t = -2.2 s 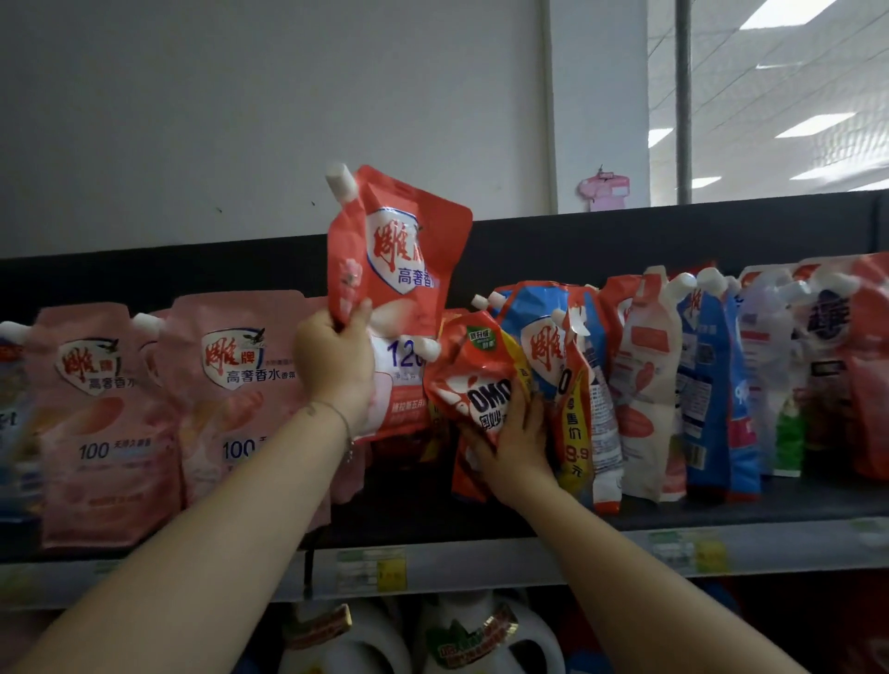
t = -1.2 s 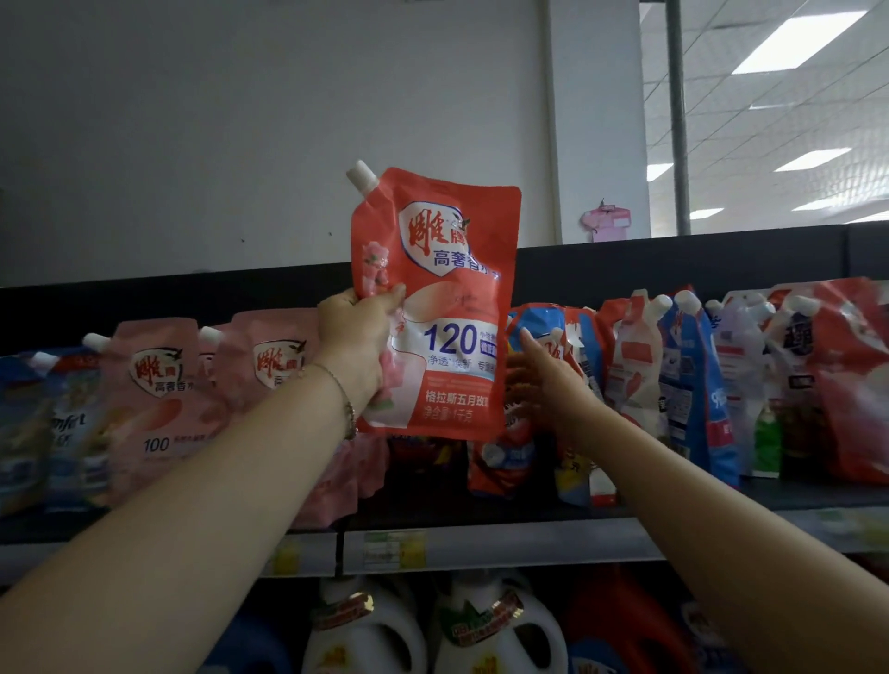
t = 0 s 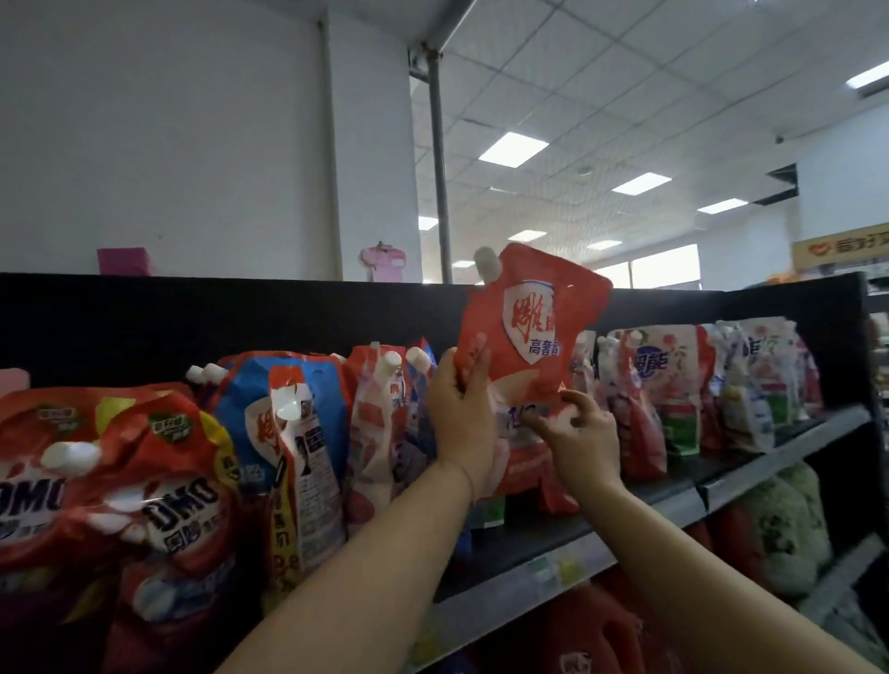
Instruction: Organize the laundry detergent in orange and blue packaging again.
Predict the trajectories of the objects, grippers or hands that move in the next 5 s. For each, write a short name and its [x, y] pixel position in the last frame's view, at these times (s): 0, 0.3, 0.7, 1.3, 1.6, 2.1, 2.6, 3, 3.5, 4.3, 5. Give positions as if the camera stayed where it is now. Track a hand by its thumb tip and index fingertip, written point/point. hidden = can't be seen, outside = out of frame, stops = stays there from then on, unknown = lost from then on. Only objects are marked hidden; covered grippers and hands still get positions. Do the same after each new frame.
red Diao 120 detergent pouch: [528, 364] [501, 433] [505, 439] [493, 451] stops
orange-red OMO detergent pouch: [169, 521] [169, 521] [169, 521] [169, 521] [150, 514] [10, 536] [17, 545] [19, 541] [31, 528] outside outside
left hand: [484, 345]/[491, 361] [490, 426]/[468, 402] [497, 448]/[489, 435] [282, 530]/[284, 558] [137, 608]/[119, 619] [59, 603]/[3, 590] [10, 580]/outside [1, 583]/outside [70, 625]/[59, 618] [73, 605]/[60, 609] [245, 548]/[249, 539]
right hand: [527, 410]/[552, 393] [523, 444]/[519, 429] [510, 462]/[507, 457] [282, 537]/[289, 527] [155, 597]/[217, 496] [90, 613]/[86, 558] [54, 572]/[153, 521] [69, 552]/[164, 522] [88, 569]/[178, 502] [108, 612]/[125, 594] [282, 536]/[292, 483]

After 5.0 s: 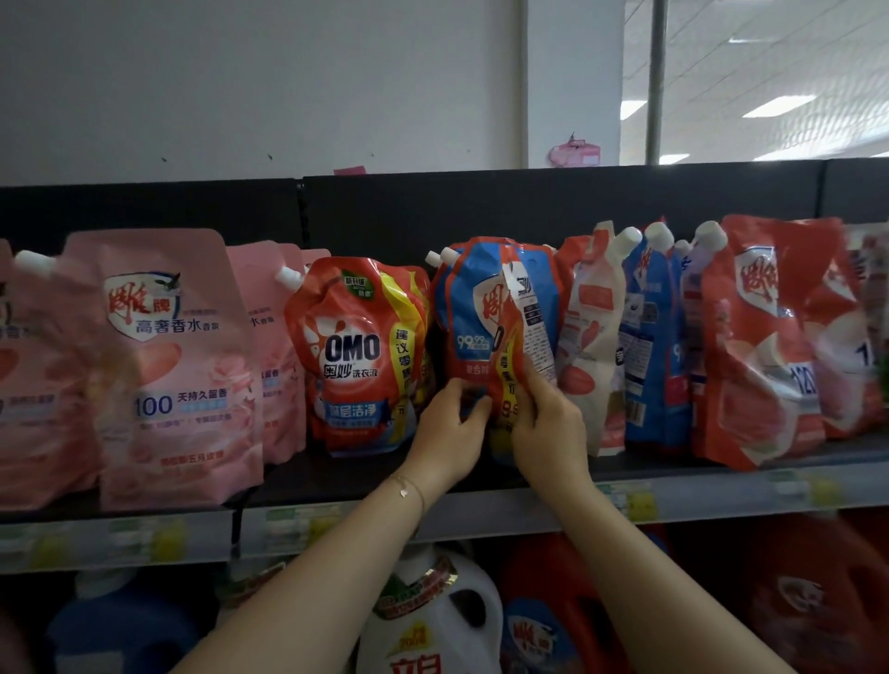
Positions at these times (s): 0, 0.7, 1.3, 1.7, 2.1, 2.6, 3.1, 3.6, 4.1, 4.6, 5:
orange-red OMO pouch with 9.9 price stripe: [522, 354] [412, 357] [434, 363] [433, 367] [350, 367] [344, 364] [324, 375] stops
blue Diao detergent pouch: [656, 341] [656, 341] [656, 341] [656, 341] [656, 341] [656, 341] [656, 341] [655, 327] [662, 311] [628, 318] [515, 348]
white and pink Chaoneng detergent pouch: [594, 341] [594, 341] [594, 341] [594, 341] [594, 341] [594, 341] [594, 341] [596, 330] [599, 319] [617, 311] [650, 297]
left hand: [488, 392]/[488, 387] [385, 346]/[422, 357] [385, 351]/[394, 359] [395, 364]/[394, 375] [355, 382]/[284, 369] [371, 404]/[323, 353] [534, 431]/[531, 396] [617, 415]/[568, 375] [611, 419]/[579, 374] [603, 309]/[628, 332] [498, 333]/[489, 336]
right hand: [517, 389]/[523, 348] [426, 366]/[414, 346] [470, 371]/[456, 364] [482, 378]/[470, 360] [385, 392]/[398, 350] [363, 427]/[395, 359] [552, 376]/[567, 397] [649, 370]/[667, 400] [661, 319]/[672, 363] [612, 344]/[622, 395] [447, 439]/[453, 410]

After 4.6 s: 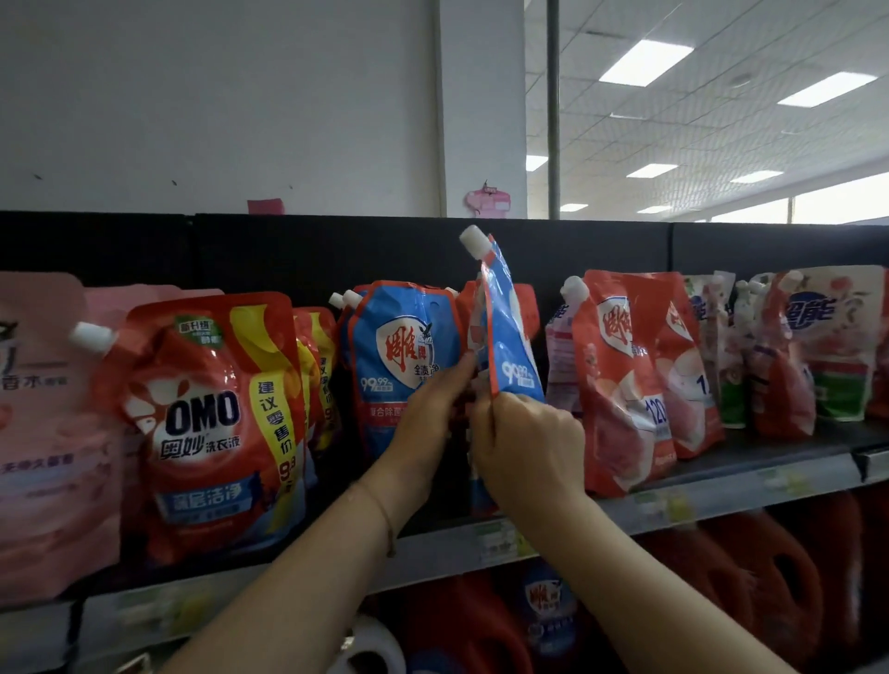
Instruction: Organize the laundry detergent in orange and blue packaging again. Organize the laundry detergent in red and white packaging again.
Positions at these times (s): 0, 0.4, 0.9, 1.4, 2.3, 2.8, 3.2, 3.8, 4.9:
blue Diao detergent pouch: [503, 364] [411, 392] [402, 391] [391, 393] [401, 376] [396, 376] [386, 378] stops
white and pink Chaoneng detergent pouch: [486, 360] [487, 358] [487, 358] [508, 374] [508, 373] [508, 373] [514, 366] [511, 358] [399, 395]
left hand: [479, 357]/[502, 377] [391, 379]/[384, 381] [430, 476]/[352, 408] [411, 460]/[324, 384] [379, 470]/[373, 435] [403, 451]/[396, 442] [531, 423]/[508, 383] [525, 398]/[496, 386] [368, 406]/[360, 409]
right hand: [487, 390]/[499, 437] [341, 489]/[348, 458] [464, 412]/[464, 404] [479, 427]/[512, 392] [414, 464]/[406, 393] [470, 484]/[469, 456] [555, 468]/[557, 458] [564, 443]/[547, 416] [545, 453]/[548, 441]

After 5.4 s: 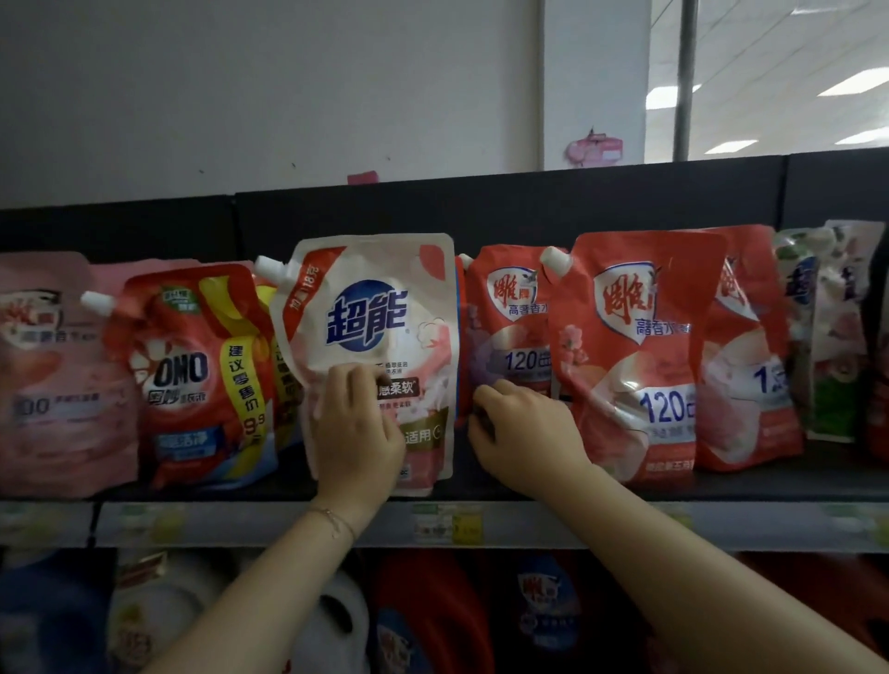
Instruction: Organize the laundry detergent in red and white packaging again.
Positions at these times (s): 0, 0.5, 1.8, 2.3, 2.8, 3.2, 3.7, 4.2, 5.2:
red Diao 120 detergent pouch: [635, 357] [624, 359] [526, 351] [534, 350] [523, 351] [518, 349] [526, 330] [532, 332] [552, 332]
white and green floral detergent pouch: hidden hidden [600, 352] [615, 351] [616, 349] [623, 344] stops
left hand: [374, 404]/[383, 383] [581, 345]/[564, 339] [554, 396]/[461, 339] [553, 375]/[450, 329] [543, 385]/[491, 336] [519, 443]/[490, 354] [525, 385]/[512, 369] [509, 415]/[495, 377] [709, 368]/[712, 374]
right hand: [472, 411]/[485, 417] [612, 422]/[632, 413] [586, 376]/[585, 395] [645, 391]/[641, 393] [613, 399]/[635, 410] [529, 439]/[511, 397] [533, 402]/[524, 389] [535, 421]/[530, 408] [754, 393]/[812, 375]

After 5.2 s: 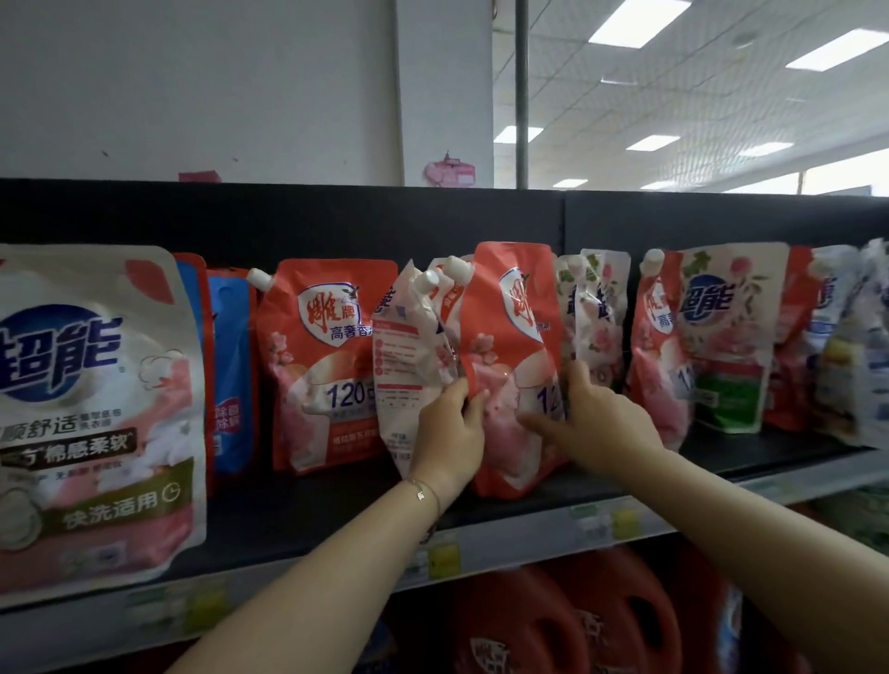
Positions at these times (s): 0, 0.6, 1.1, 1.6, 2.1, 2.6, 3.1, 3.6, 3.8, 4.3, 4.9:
red Diao 120 detergent pouch: [511, 368] [412, 374] [309, 388] [326, 377] [323, 381] [332, 380] stops
white and green floral detergent pouch: [413, 368] [413, 368] [413, 368] [413, 368] [413, 368] [426, 370] [426, 370] [433, 372] [442, 372] [431, 372] [431, 372]
left hand: [482, 387]/[489, 392] [348, 387]/[369, 373] [262, 403]/[264, 394] [297, 426]/[237, 380] [409, 427]/[409, 415] [432, 423]/[413, 425] [423, 426]/[420, 441] [443, 427]/[447, 439] [458, 430]/[456, 444] [435, 432]/[424, 439] [267, 489]/[246, 503]
right hand: [518, 409]/[565, 388] [408, 442]/[433, 408] [308, 440]/[344, 405] [327, 435]/[368, 412] [454, 434]/[467, 448] [510, 430]/[528, 452] [510, 429]/[529, 455] [513, 432]/[537, 459] [516, 431]/[540, 458] [500, 436]/[523, 453] [314, 472]/[335, 473]

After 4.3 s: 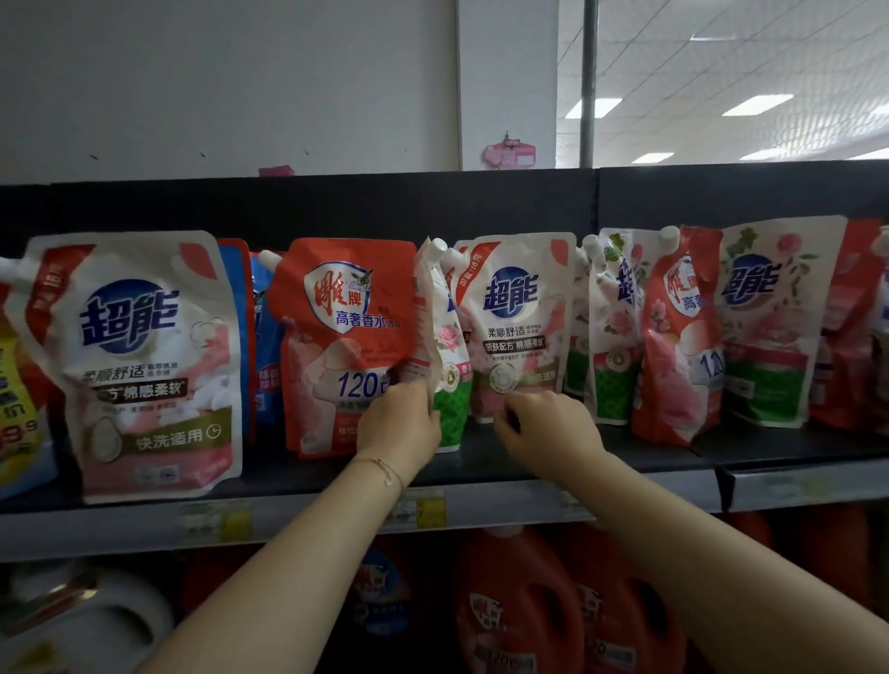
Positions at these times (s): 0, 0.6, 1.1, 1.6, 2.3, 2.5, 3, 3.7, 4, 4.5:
white and pink Chaoneng detergent pouch: [139, 364] [139, 364] [150, 364] [134, 358] [326, 281] [426, 282] [538, 296] [521, 333] stops
left hand: [437, 401]/[425, 406] [283, 435]/[267, 444] [148, 452]/[59, 428] [149, 444]/[91, 417] [346, 375]/[288, 355] [446, 370]/[384, 350] [552, 365]/[493, 349] [536, 425]/[526, 403] [541, 412]/[529, 396] [538, 414]/[525, 391]
right hand: [496, 408]/[518, 426] [319, 423]/[338, 426] [174, 436]/[239, 383] [163, 426]/[215, 388] [345, 340]/[404, 307] [443, 331]/[495, 317] [558, 321]/[600, 314] [534, 375]/[564, 375] [537, 372]/[565, 370] [542, 367]/[565, 364]

